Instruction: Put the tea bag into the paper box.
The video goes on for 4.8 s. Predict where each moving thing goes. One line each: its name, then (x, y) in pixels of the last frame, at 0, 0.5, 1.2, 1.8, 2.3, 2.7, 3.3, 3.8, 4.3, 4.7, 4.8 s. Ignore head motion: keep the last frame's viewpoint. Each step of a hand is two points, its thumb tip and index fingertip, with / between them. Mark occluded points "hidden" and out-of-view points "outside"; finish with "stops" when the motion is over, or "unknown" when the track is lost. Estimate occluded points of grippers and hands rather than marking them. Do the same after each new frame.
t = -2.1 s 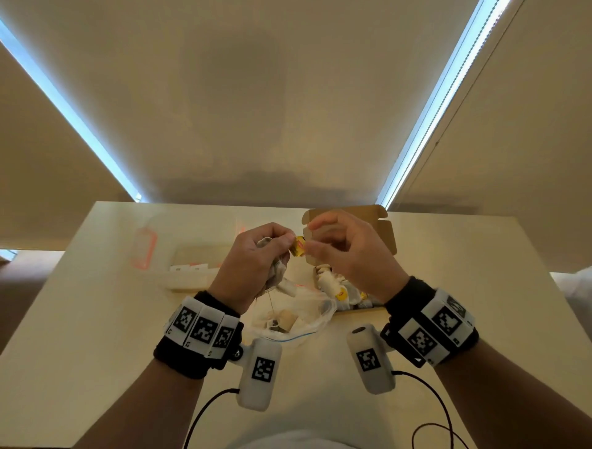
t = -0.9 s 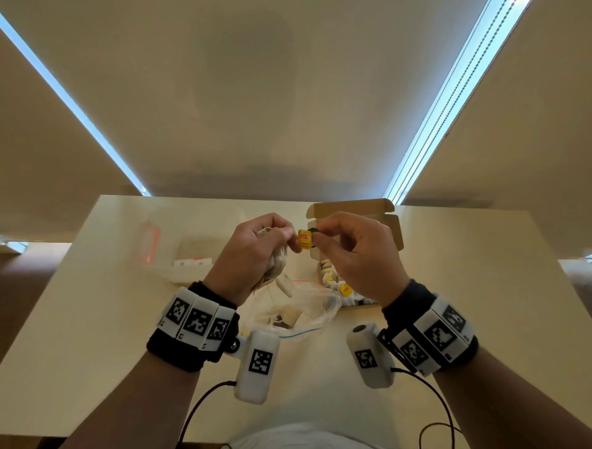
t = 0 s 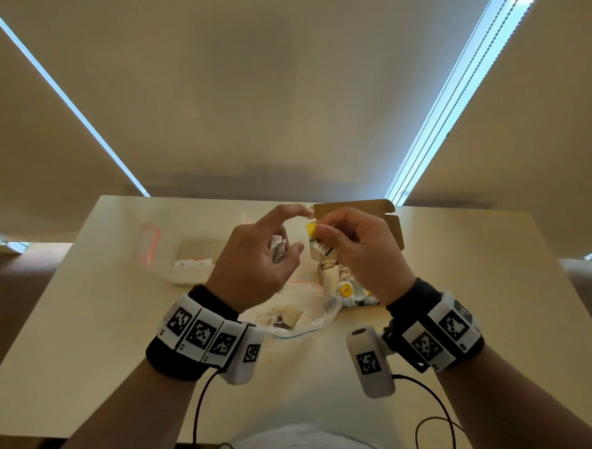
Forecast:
bunch of tea bags: (277, 249) (276, 248) (268, 248) (265, 238) (252, 233) (253, 233) (264, 264) (285, 298) (293, 273) (287, 270) (283, 274)
left hand: (301, 242)/(309, 214) (298, 231)/(301, 229) (293, 224)/(295, 221) (281, 212)/(280, 214) (274, 206)/(281, 206) (285, 210)/(295, 214) (273, 214)/(283, 227) (317, 239)/(350, 252) (319, 227)/(333, 209) (300, 228)/(308, 227) (304, 231)/(309, 241)
right hand: (317, 228)/(316, 227) (318, 254)/(320, 234) (316, 247)/(324, 226) (318, 235)/(320, 214) (325, 227)/(327, 220) (325, 232)/(316, 224) (333, 222)/(330, 217) (342, 221)/(343, 212) (348, 228)/(344, 215) (351, 222)/(351, 207) (351, 221)/(351, 207)

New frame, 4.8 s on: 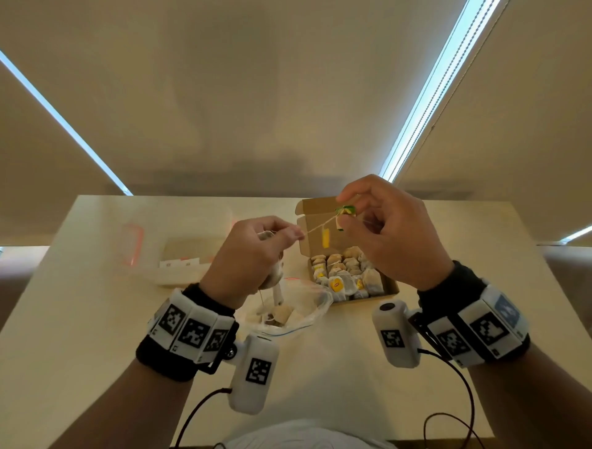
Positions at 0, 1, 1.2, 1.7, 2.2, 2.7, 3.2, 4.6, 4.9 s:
bunch of tea bags: (273, 272) (292, 293) (284, 296) (277, 264) (278, 250) (284, 266) (273, 274) (265, 262) (293, 274)
tea bag with yellow tag: hidden hidden hidden hidden hidden hidden hidden (359, 293) (349, 271)
left hand: (292, 228)/(298, 238) (318, 260)/(322, 261) (312, 251)/(328, 254) (295, 221)/(296, 232) (300, 232)/(307, 226) (319, 247)/(328, 220) (296, 213)/(300, 247) (286, 231)/(283, 215) (326, 284)/(312, 227)
right hand: (341, 216)/(340, 202) (338, 229)/(331, 220) (342, 226)/(330, 221) (347, 236)/(330, 236) (345, 240)/(332, 237) (340, 233)/(332, 231) (334, 246)/(327, 247) (345, 236)/(335, 226) (352, 199)/(333, 183)

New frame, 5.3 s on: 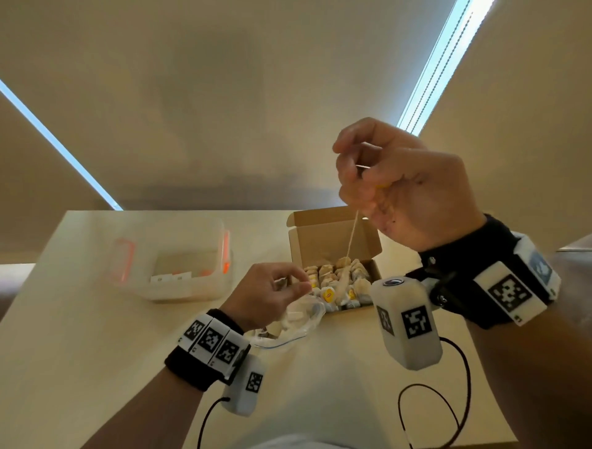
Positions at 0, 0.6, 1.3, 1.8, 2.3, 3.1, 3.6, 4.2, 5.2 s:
bunch of tea bags: (281, 283) (305, 265) (270, 286) (268, 274) (265, 272) (294, 320) (295, 308) (280, 302) (265, 295)
tea bag with yellow tag: (343, 282) (331, 262) (302, 256) (300, 240) (286, 243) (324, 292) (318, 279) (376, 270) (368, 288)
left hand: (310, 284)/(308, 285) (330, 253)/(333, 261) (293, 243)/(293, 265) (291, 233)/(295, 241) (276, 232)/(283, 237) (323, 295)/(325, 291) (312, 273)/(314, 279) (297, 274)/(297, 280) (281, 262)/(294, 265)
right hand: (365, 187)/(339, 157) (374, 183)/(346, 151) (314, 274)/(307, 265) (290, 271)/(287, 271) (310, 294)/(296, 290) (321, 308)/(325, 325) (314, 280)/(315, 269) (377, 266)/(377, 266) (286, 285)/(282, 275)

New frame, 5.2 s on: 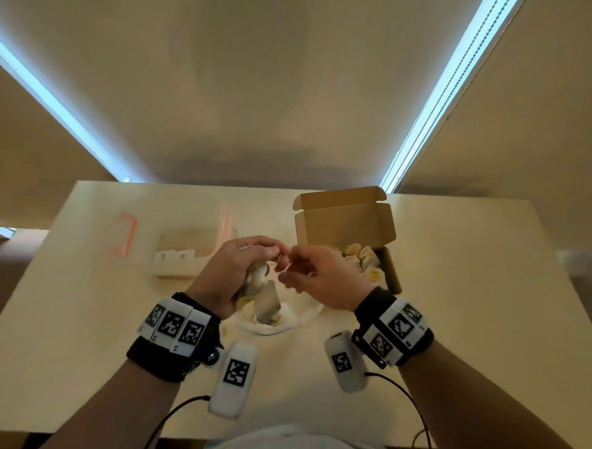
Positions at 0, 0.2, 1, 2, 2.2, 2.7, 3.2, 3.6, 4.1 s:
bunch of tea bags: (256, 286) (242, 281) (241, 278) (276, 279) (271, 276) (269, 280) (266, 273) (254, 269) (254, 253)
tangled tea bags with green tag: hidden hidden hidden (304, 266) (296, 257) (300, 267) (301, 248) (342, 243) (336, 251)
left hand: (276, 251)/(289, 254) (259, 243)/(275, 247) (256, 244)/(256, 254) (301, 251)/(310, 256) (298, 239)/(302, 245) (306, 244)/(300, 254) (296, 238)/(292, 255) (285, 234)/(285, 248) (288, 234)/(286, 239)
right hand: (281, 275)/(279, 263) (297, 257)/(300, 253) (303, 272)/(300, 276) (382, 191)/(377, 201) (362, 217)/(361, 216) (307, 262)/(309, 252) (295, 256)/(301, 246) (337, 243)/(331, 236) (305, 251)/(307, 250)

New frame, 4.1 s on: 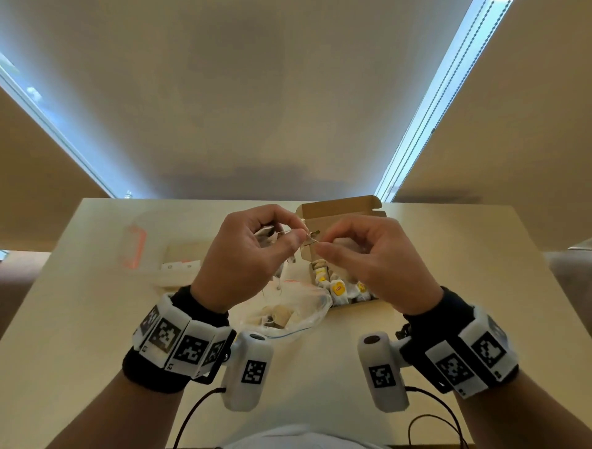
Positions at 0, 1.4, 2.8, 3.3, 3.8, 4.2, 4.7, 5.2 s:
bunch of tea bags: (274, 250) (254, 270) hidden (316, 248) (306, 242) (328, 271) (298, 295) (270, 287)
tangled tea bags with green tag: (346, 245) (321, 239) (348, 254) (342, 245) (334, 245) (351, 276) (379, 257) (370, 263)
left hand: (303, 232)/(302, 236) (281, 224)/(285, 233) (349, 257)/(354, 259) (349, 247)/(345, 244) (342, 248)/(336, 243) (359, 278)/(346, 276) (317, 252)/(316, 261) (285, 252)/(285, 258)
right hand: (318, 248)/(320, 247) (346, 190)/(340, 195) (351, 205)/(346, 202) (340, 278)/(343, 243) (349, 261)/(349, 256) (359, 294)/(355, 269) (379, 260)/(383, 254) (379, 264)/(380, 258)

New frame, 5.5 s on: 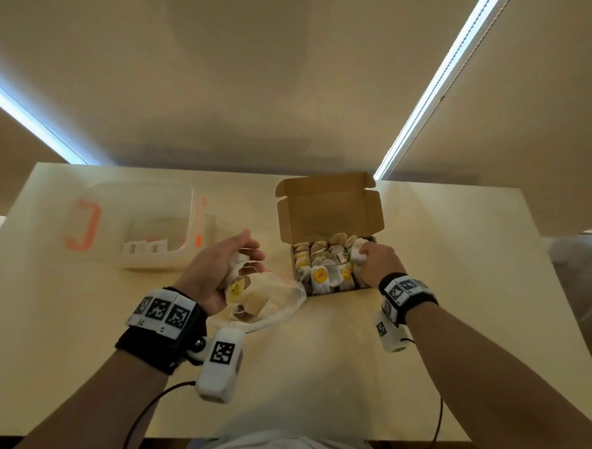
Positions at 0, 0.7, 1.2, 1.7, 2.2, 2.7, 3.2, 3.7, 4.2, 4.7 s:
bunch of tea bags: (237, 277) (243, 253) (236, 261) (239, 257) (244, 252) (224, 283) (227, 273) (239, 258) hidden hidden
tea bag with yellow tag: hidden hidden (240, 283) (252, 285) (257, 263) (319, 270) (307, 276) (299, 299) stops
white tea bag: hidden hidden hidden hidden hidden hidden hidden (253, 251) (265, 253) (312, 245)
left hand: (250, 231)/(259, 247) (243, 225)/(253, 225) (235, 239)/(243, 230) (286, 277)/(274, 244) (277, 236)/(281, 240) (237, 245)/(247, 251) (229, 252)/(244, 246) (238, 237)/(257, 226) (257, 237)/(263, 257) (261, 237)/(262, 250)
right hand: (361, 265)/(360, 256) (255, 269)/(264, 257) (276, 248)/(279, 249) (290, 245)/(294, 240) (290, 248)/(291, 235) (324, 268)/(327, 266) (319, 265)/(326, 254) (248, 263)/(255, 268) (283, 248)/(274, 249) (312, 242)/(314, 243)

